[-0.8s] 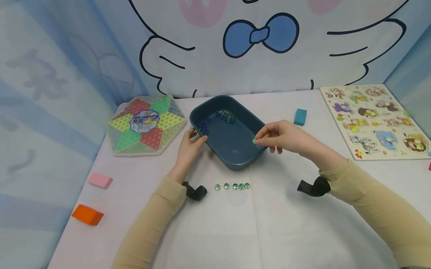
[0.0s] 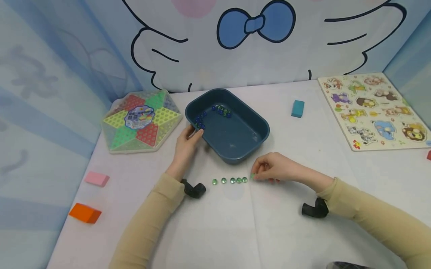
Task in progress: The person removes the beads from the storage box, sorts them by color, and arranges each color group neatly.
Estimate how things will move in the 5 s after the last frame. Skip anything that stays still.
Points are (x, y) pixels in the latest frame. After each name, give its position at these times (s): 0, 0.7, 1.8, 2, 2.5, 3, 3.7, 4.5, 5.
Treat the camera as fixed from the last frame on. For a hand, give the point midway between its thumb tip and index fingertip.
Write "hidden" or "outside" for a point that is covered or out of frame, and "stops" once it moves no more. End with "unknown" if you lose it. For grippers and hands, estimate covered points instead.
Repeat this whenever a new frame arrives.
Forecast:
green glass bead: hidden hidden hidden hidden hidden hidden hidden (221, 106) (238, 107)
right hand: (255, 177) (253, 179) (259, 171) (248, 155) (222, 104) (223, 112) (224, 114) (224, 107) (240, 108)

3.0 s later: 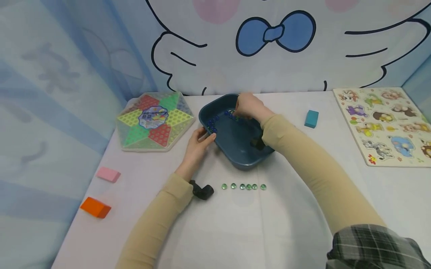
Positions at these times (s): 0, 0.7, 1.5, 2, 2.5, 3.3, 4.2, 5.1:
green glass bead: hidden hidden (235, 111) (253, 113) (275, 155) (271, 185) stops
right hand: (236, 116) (237, 119) (238, 112) (255, 114) (277, 157) (273, 187) (273, 187) (239, 127)

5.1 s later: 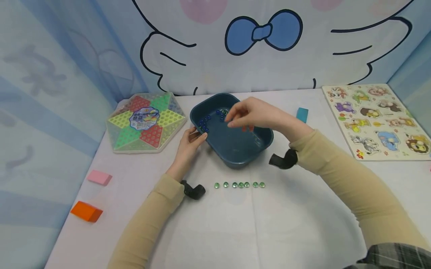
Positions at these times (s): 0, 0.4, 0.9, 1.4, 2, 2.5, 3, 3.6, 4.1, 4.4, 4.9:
green glass bead: hidden hidden hidden hidden hidden (208, 115) (235, 107) (283, 151) (276, 180) (271, 184) (269, 186)
right hand: (229, 125) (206, 114) (200, 125) (199, 126) (200, 124) (209, 114) (237, 107) (284, 151) (277, 180) (273, 183) (271, 185)

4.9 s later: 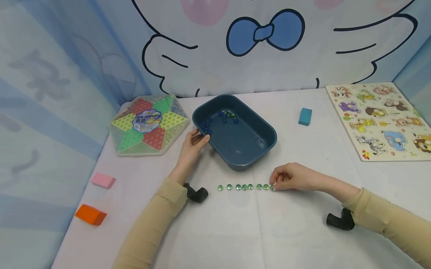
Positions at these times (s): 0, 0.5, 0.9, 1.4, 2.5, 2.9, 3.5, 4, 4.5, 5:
green glass bead: hidden hidden hidden hidden hidden hidden hidden (225, 104) (249, 105) (272, 129)
right hand: (274, 186) (274, 186) (277, 174) (250, 113) (231, 111) (230, 112) (232, 110) (228, 105) (251, 107) (274, 130)

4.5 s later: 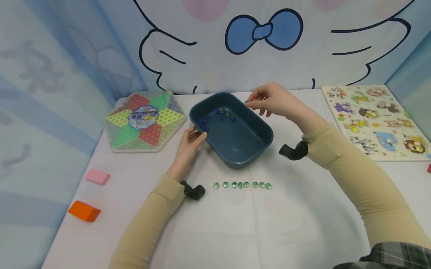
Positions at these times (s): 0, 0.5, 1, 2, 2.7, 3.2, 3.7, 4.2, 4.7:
green glass bead: (246, 104) (268, 128) (277, 161) (276, 185) stops
right hand: (249, 106) (271, 130) (279, 162) (278, 184) (277, 184) (274, 170) (247, 121) (223, 105) (224, 111)

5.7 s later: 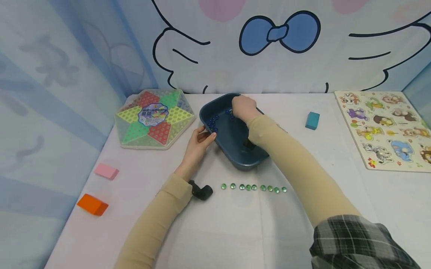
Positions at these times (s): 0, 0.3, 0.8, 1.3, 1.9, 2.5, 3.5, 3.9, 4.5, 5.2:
green glass bead: hidden hidden (228, 102) (240, 97) (267, 116) (288, 156) (293, 188) stops
right hand: (238, 110) (237, 107) (230, 103) (241, 98) (268, 118) (288, 157) (293, 189) (292, 190) (295, 184) (260, 134)

